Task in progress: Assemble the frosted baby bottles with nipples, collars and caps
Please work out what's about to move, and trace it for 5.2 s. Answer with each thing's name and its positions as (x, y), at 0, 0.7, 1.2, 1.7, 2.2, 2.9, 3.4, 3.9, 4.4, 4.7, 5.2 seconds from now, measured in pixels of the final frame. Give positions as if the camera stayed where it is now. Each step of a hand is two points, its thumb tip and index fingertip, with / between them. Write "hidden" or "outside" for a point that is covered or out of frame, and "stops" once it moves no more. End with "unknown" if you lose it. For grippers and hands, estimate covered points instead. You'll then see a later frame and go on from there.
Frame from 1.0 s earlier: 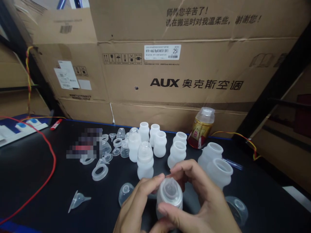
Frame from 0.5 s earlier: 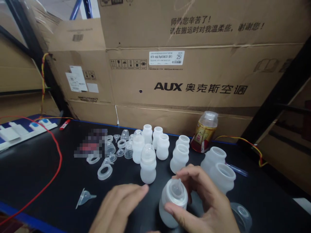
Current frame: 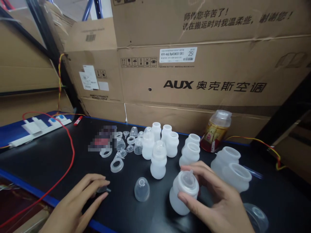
frosted baby bottle with collar and nipple: (184, 194) (181, 191) (180, 196) (179, 195) (181, 200) (180, 205) (180, 210) (182, 212) (181, 215) (182, 210) (181, 205)
clear dome cap: (142, 189) (142, 189) (179, 170) (186, 179) (186, 183) (187, 191) (185, 199) (188, 204) (186, 208) (188, 202) (187, 197)
clear silicone nipple: (103, 190) hidden hidden hidden hidden hidden hidden hidden (148, 179) stops
left hand: (104, 195)/(106, 186) (142, 193)/(143, 176) (177, 177)/(176, 155) (187, 183)/(195, 162) (184, 193)/(194, 165) (187, 209)/(205, 182) (195, 217)/(200, 187) outside/(212, 204) outside/(210, 199) (210, 231)/(213, 193) (201, 231)/(200, 183)
right hand: (181, 189)/(182, 172) (179, 194)/(178, 169) (175, 198)/(177, 171) (179, 200)/(174, 179) (175, 206)/(172, 185) (168, 221)/(167, 188) (171, 232)/(168, 193) outside/(177, 198) outside/(189, 198) outside/(185, 192) outside/(187, 193)

